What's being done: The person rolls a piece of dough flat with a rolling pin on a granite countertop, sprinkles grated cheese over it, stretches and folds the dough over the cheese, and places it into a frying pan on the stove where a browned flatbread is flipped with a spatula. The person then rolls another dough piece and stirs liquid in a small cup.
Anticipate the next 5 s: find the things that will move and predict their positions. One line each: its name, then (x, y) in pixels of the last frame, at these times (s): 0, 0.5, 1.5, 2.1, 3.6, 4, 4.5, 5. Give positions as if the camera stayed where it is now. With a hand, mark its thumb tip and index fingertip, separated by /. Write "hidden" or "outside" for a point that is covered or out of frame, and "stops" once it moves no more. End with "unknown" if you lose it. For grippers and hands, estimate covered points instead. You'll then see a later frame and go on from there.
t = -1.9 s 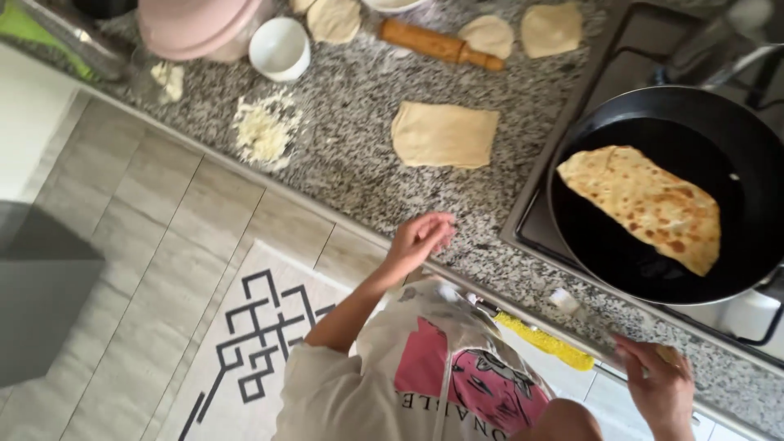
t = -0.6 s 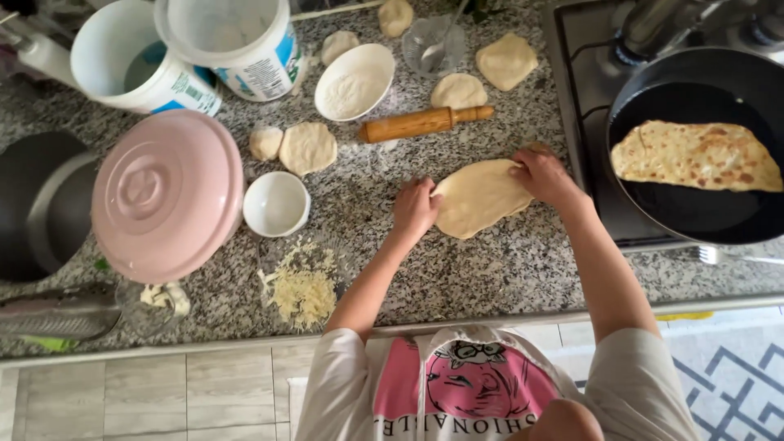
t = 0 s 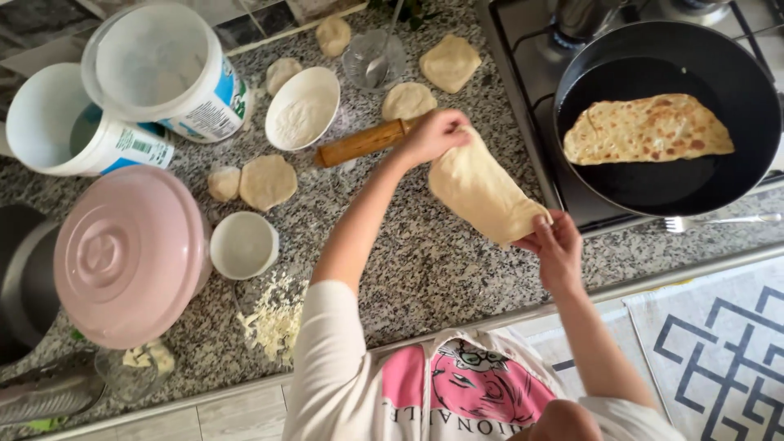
rectangular dough sheet: (483, 190) (507, 173) stops
wooden rolling pin: (371, 141) (371, 141) (383, 145) (392, 218) (405, 263) (405, 263) (404, 250) (395, 253)
small dimpled dough disc: (267, 181) (267, 181) (267, 181) (275, 178) (302, 213) (302, 179) (287, 185) (287, 185)
round dough piece: (408, 103) (408, 103) (408, 103) (408, 103) (408, 103) (408, 103) (401, 114) (375, 215)
left hand: (472, 138)/(470, 136) (523, 162)/(525, 134) (382, 265)/(381, 247) (271, 191)/(270, 179) (286, 202)/(289, 193) (276, 171)/(274, 160) (389, 265)/(375, 235) (396, 274)/(376, 248)
right hand: (539, 217)/(534, 214) (519, 262)/(525, 241) (396, 158)/(384, 125) (393, 229)/(378, 202) (374, 160)/(366, 157) (424, 128)/(424, 125) (412, 118)/(417, 100) (416, 255)/(410, 231)

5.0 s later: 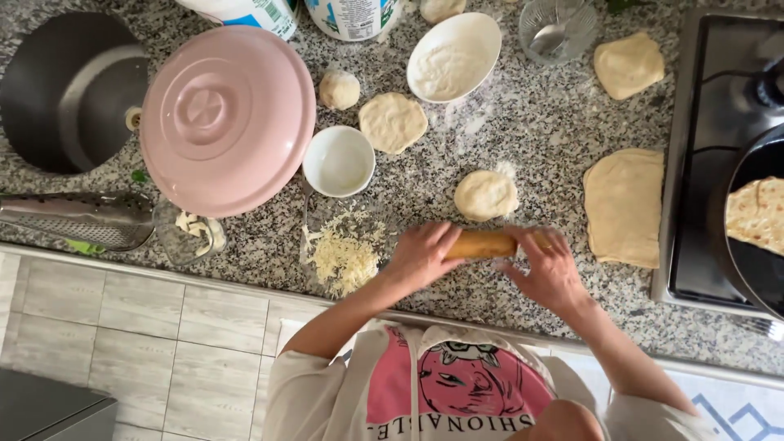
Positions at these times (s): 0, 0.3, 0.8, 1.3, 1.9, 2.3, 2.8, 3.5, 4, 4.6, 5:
wooden rolling pin: (490, 244) (498, 208) (501, 219) (508, 249) (522, 363) (522, 363) (512, 323) (506, 178) (502, 185) (514, 174) (498, 203)
round dough piece: (485, 195) (485, 195) (485, 195) (485, 195) (497, 225) (513, 185) (492, 199) stops
left hand: (463, 260)/(456, 227) (475, 231)/(461, 193) (474, 230)/(455, 186) (468, 246)/(446, 208) (509, 197)/(503, 187) (473, 186)/(502, 186) (463, 329)/(459, 298) (472, 189)/(455, 151) (480, 169)/(455, 132) (488, 143)/(459, 111) (491, 185)/(462, 157)
right hand: (502, 253)/(507, 227) (509, 224)/(526, 187) (515, 227)/(534, 180) (506, 245)/(531, 210) (530, 255)/(554, 214) (540, 203)/(534, 197) (521, 319)/(515, 299) (515, 194)/(537, 157) (516, 186)/(538, 148) (527, 161)/(558, 129) (520, 201)/(544, 163)

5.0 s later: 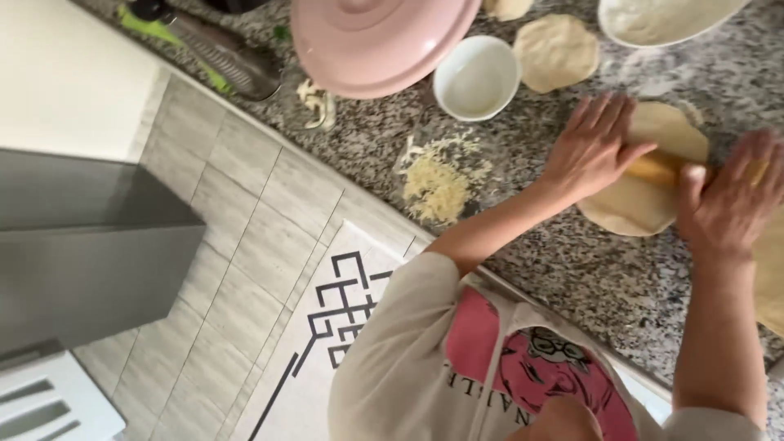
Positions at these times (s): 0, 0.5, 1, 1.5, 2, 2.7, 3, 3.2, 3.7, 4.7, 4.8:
wooden rolling pin: (668, 169) (615, 263) (591, 310) (591, 310) (627, 272) (688, 201) (677, 234) (663, 250) (713, 130) (631, 238) (636, 202)
round dough piece: (642, 172) (639, 182) (619, 180) (709, 155) (656, 177) stops
left hand: (645, 157)/(628, 112) (614, 183)/(601, 173) (671, 157)/(657, 147) (653, 172)/(661, 174) (567, 271)/(574, 231) (632, 184)/(635, 140) (614, 241)/(618, 195) (603, 249)/(611, 209) (672, 94)/(665, 42) (581, 236)/(581, 193) (594, 204)/(591, 156)
right hand: (680, 184)/(738, 152) (602, 284)/(650, 272) (645, 254)/(707, 228) (725, 209)/(727, 195) (618, 286)/(629, 260) (677, 213)/(731, 184) (647, 259)/(704, 235) (651, 266)/(696, 244) (731, 125)/outside (624, 258)/(679, 235) (637, 227)/(692, 196)

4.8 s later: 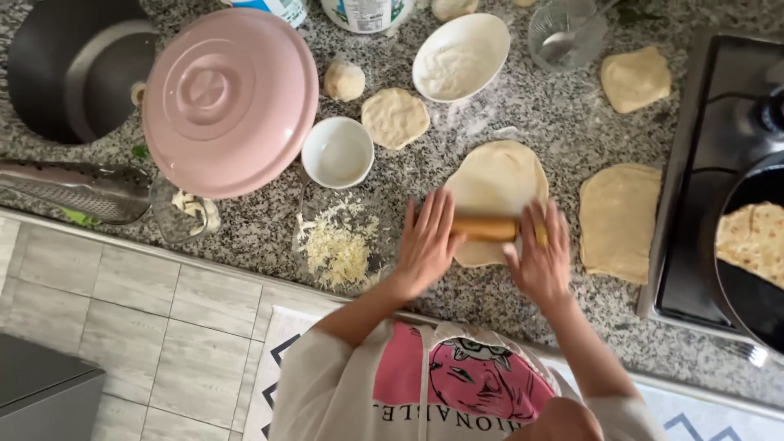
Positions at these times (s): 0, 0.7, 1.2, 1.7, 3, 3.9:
wooden rolling pin: (491, 228) (494, 250) (514, 263) (530, 134) (485, 314) (485, 314)
round dough piece: (495, 200) (495, 200) (495, 200) (495, 200) (497, 234) (538, 192)
left hand: (468, 234)/(450, 197) (469, 257)/(450, 229) (485, 273)/(476, 237) (515, 89)/(497, 46) (520, 197)/(527, 189) (485, 210)/(492, 210)
right hand: (504, 245)/(531, 208) (502, 267)/(528, 234) (525, 274)/(551, 248) (551, 109)/(566, 80) (521, 282)/(557, 248) (561, 251)/(560, 246)

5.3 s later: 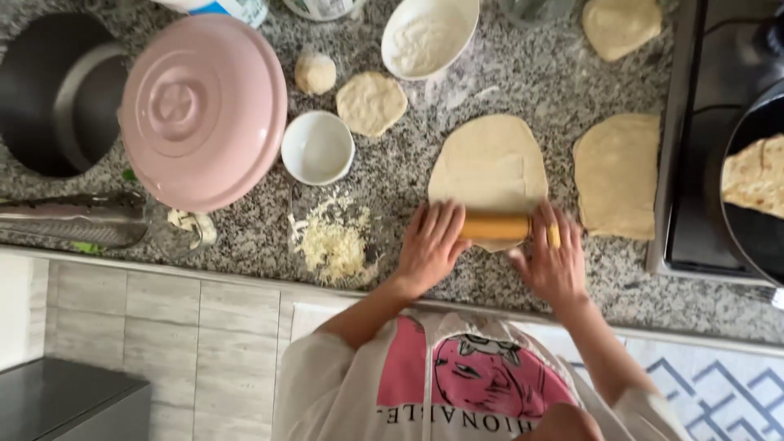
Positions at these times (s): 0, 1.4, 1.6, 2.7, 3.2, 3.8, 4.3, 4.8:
wooden rolling pin: (500, 227) (495, 199) (497, 247) (472, 280) stops
small round white bowl: (317, 147) (317, 147) (317, 147) (313, 144) (338, 147) (373, 163) (374, 158) (316, 150)
oval white flour bowl: (430, 34) (430, 34) (430, 34) (430, 34) (381, 22) (361, 147) (376, 122) (390, 23)
left hand: (471, 232)/(460, 197) (465, 205)/(441, 178) (471, 262)/(451, 229) (299, 171)/(284, 156) (314, 166)/(311, 159) (335, 177)/(337, 164) (335, 173)/(339, 166) (284, 175)/(292, 177)
right hand: (510, 239)/(537, 199) (512, 218)/(533, 182) (510, 269)/(534, 232) (468, 62)/(466, 52) (417, 51)/(421, 17) (396, 139)/(393, 124) (407, 129)/(414, 106) (405, 55)/(400, 50)

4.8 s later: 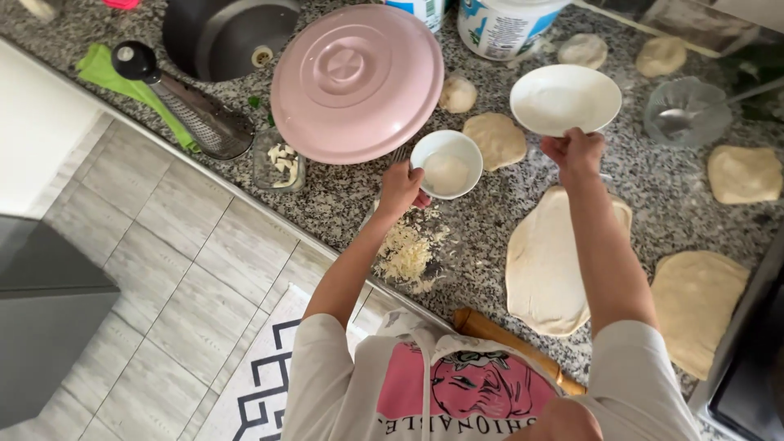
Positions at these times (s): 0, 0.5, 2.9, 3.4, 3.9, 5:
small round white bowl: (446, 164) (472, 151) stops
oval white flour bowl: (565, 99) (583, 90) stops
glass oil jug with wooden lid: hidden hidden hidden hidden (620, 264) (511, 196)
small orange spout cap: hidden hidden hidden hidden (511, 264) (384, 201)
left hand: (420, 170)/(422, 175) (408, 206)/(408, 192) outside outside (507, 283)/(518, 254) (383, 213)/(385, 193)
right hand: (567, 131)/(563, 124) (556, 169)/(549, 162) unknown

